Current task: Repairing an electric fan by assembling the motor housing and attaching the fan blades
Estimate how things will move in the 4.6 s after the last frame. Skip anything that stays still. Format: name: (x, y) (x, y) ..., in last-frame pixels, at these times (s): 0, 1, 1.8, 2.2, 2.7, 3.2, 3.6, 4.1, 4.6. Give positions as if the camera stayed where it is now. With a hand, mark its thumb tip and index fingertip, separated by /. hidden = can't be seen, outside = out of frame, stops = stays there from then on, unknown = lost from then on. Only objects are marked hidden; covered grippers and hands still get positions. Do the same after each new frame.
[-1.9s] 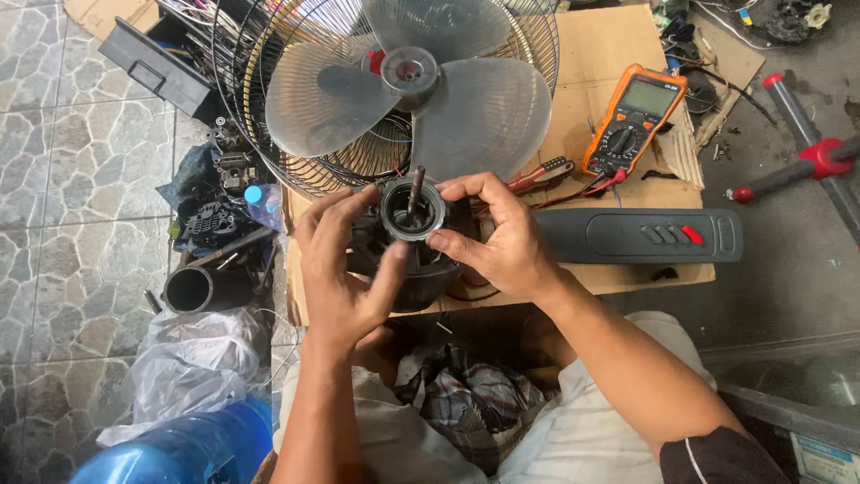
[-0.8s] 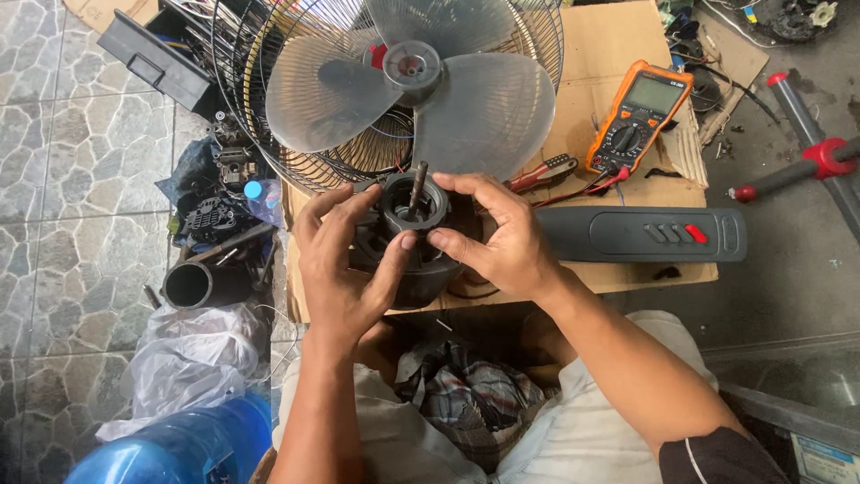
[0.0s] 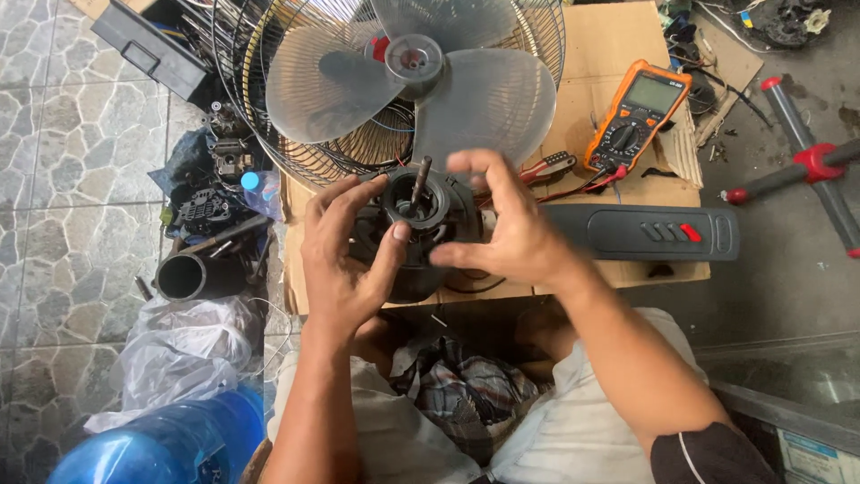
grey plastic locking ring nut: (415, 199) (410, 211) (421, 246) stops
dark grey fan motor housing with stand: (414, 242) (410, 226) (418, 261) stops
left hand: (402, 227)/(382, 183) (402, 231)/(377, 197) (409, 258)/(392, 234) (425, 286)/(393, 224) (418, 287)/(389, 225) (427, 280)/(389, 224) (424, 280)/(384, 223) (415, 280)/(387, 223) (405, 278)/(387, 227)
right hand: (430, 260)/(455, 163) (484, 237)/(485, 206) (430, 298)/(426, 203) (434, 282)/(435, 207) (433, 280)/(436, 210) (435, 277)/(438, 208) (433, 276)/(438, 207) (434, 282)/(444, 211) (438, 277)/(446, 216)

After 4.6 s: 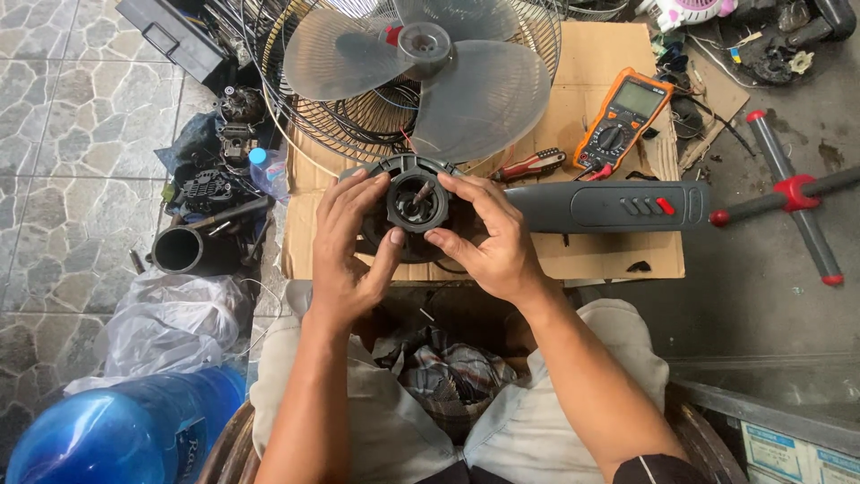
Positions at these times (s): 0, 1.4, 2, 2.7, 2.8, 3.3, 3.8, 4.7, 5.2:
left hand: (401, 230)/(388, 181) (411, 236)/(383, 177) (384, 223)/(375, 175) (412, 233)/(374, 175) (362, 217)/(361, 175) (406, 231)/(376, 176) (416, 236)/(374, 173) (432, 238)/(383, 199) (415, 229)/(390, 176)
right hand: (431, 233)/(442, 177) (429, 240)/(453, 162) (438, 238)/(460, 164) (438, 237)/(454, 166) (445, 234)/(461, 177) (446, 235)/(453, 180) (439, 239)/(449, 170) (441, 237)/(443, 174) (460, 233)/(457, 184)

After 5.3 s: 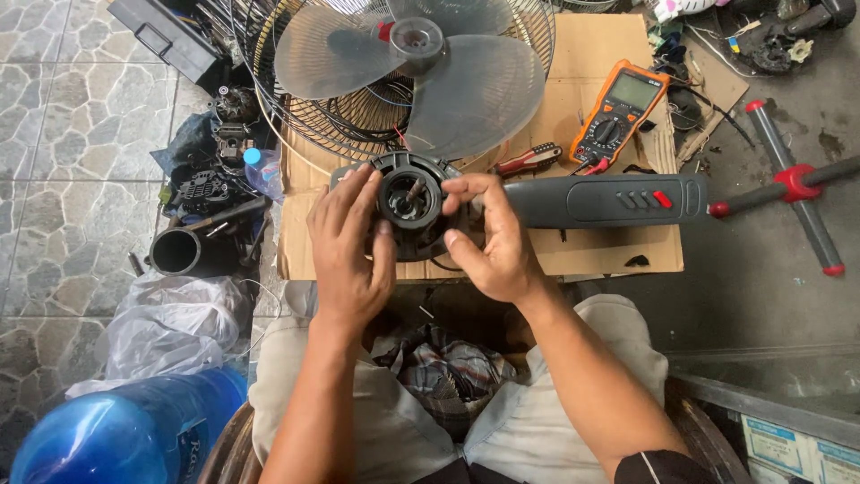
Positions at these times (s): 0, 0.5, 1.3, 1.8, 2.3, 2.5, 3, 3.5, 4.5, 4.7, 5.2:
left hand: (383, 221)/(379, 177) (396, 222)/(376, 206) (375, 223)/(373, 204) (401, 233)/(381, 196) (396, 233)/(381, 188) (390, 232)/(378, 187) (383, 232)/(378, 188) (379, 232)/(377, 187) (379, 230)/(376, 196) stops
right hand: (453, 234)/(448, 186) (438, 238)/(437, 169) (402, 236)/(441, 175) (416, 237)/(433, 161) (403, 235)/(434, 160) (397, 236)/(433, 153) (386, 230)/(432, 166) (384, 237)/(425, 148) (384, 237)/(432, 175) (397, 237)/(415, 149) (391, 236)/(415, 153)

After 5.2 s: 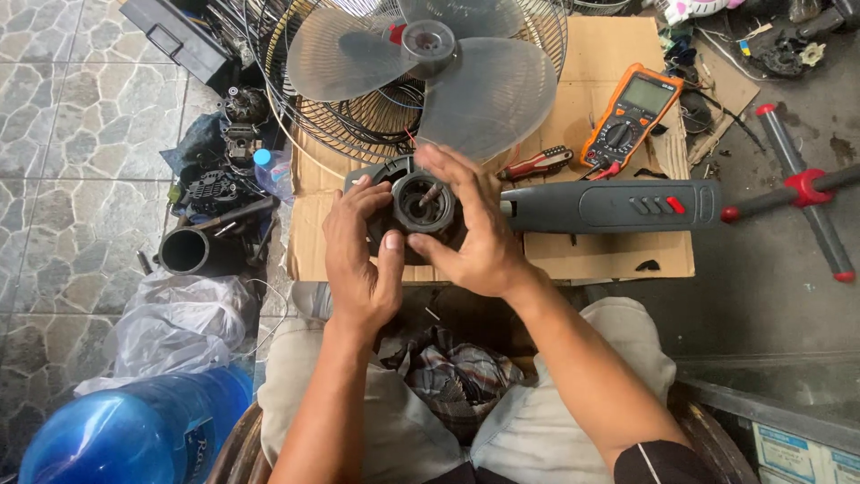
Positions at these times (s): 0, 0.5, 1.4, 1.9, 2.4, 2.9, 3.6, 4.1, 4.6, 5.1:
left hand: (392, 232)/(391, 198) (391, 232)/(388, 193) (390, 233)/(388, 196) (386, 232)/(385, 192) (385, 231)/(387, 194) (387, 230)/(390, 193) (382, 228)/(385, 192) (381, 228)/(383, 194) (374, 228)/(383, 195) (388, 233)/(389, 198)
right hand: (403, 238)/(430, 155) (389, 244)/(429, 150) (395, 241)/(443, 186) (392, 248)/(434, 187) (398, 249)/(426, 168) (404, 245)/(420, 163) (389, 242)/(434, 192) (394, 246)/(421, 182) (406, 240)/(420, 154) (394, 226)/(446, 207)

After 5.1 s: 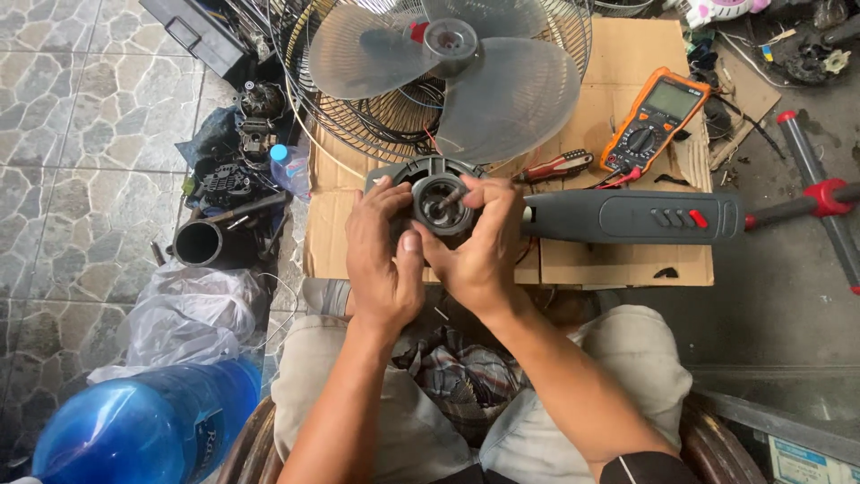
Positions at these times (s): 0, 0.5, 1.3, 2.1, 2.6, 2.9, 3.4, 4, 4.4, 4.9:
grey plastic locking ring nut: (443, 204) (441, 204) (439, 204) (427, 209) (427, 210) (426, 214) (429, 214) (432, 214) stops
dark grey fan motor housing with stand: (437, 214) (436, 212) (432, 213) (409, 217) (413, 218) (414, 222) (414, 220) (423, 217) stops
left hand: (410, 234)/(411, 199) (404, 231)/(411, 197) (393, 224)/(407, 194) (374, 202)/(366, 161) (370, 198)/(368, 159) stops
right hand: (414, 226)/(467, 209) (425, 243)/(449, 175) (424, 244)/(442, 158) (408, 241)/(423, 178) (416, 263)/(427, 169) (431, 252)/(394, 177) (418, 256)/(400, 183) (402, 257)/(435, 156) (430, 253)/(416, 171) (395, 238)/(463, 193)

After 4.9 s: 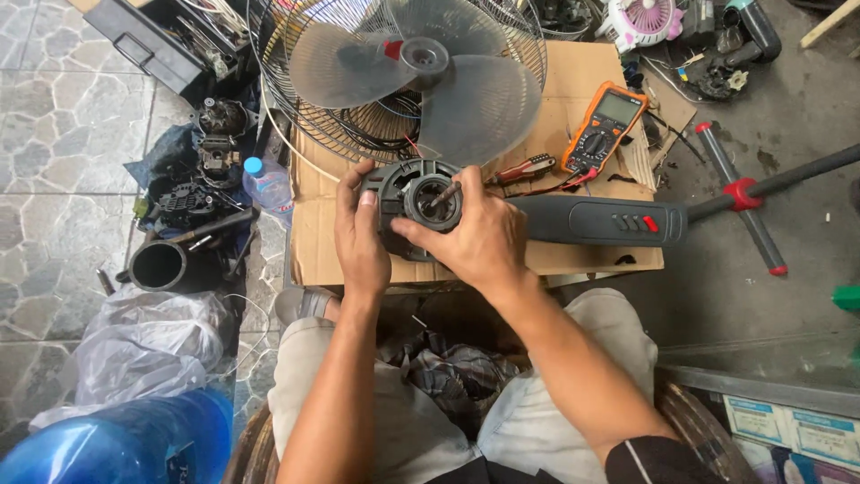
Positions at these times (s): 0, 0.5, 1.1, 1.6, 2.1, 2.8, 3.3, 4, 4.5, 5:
dark grey fan motor housing with stand: (419, 211) (419, 213) (420, 212) (418, 212) (417, 211) (418, 210) (417, 212) (440, 206) stops
left hand: (366, 196)/(368, 163) (366, 196)/(368, 163) (368, 198)/(372, 166) (362, 196)/(368, 163) (366, 198)/(367, 165) (364, 196)/(368, 162) (363, 198)/(364, 166) (458, 230)/(406, 168) (464, 227)/(418, 176) (456, 228)/(411, 180)
right hand: (398, 229)/(456, 187) (444, 240)/(398, 179) (432, 242)/(405, 172) (408, 239)/(440, 170) (429, 242)/(420, 170) (426, 246)/(429, 162) (424, 245)/(439, 175) (508, 210)/(520, 178) (505, 212)/(507, 186) (525, 181)/(532, 162)

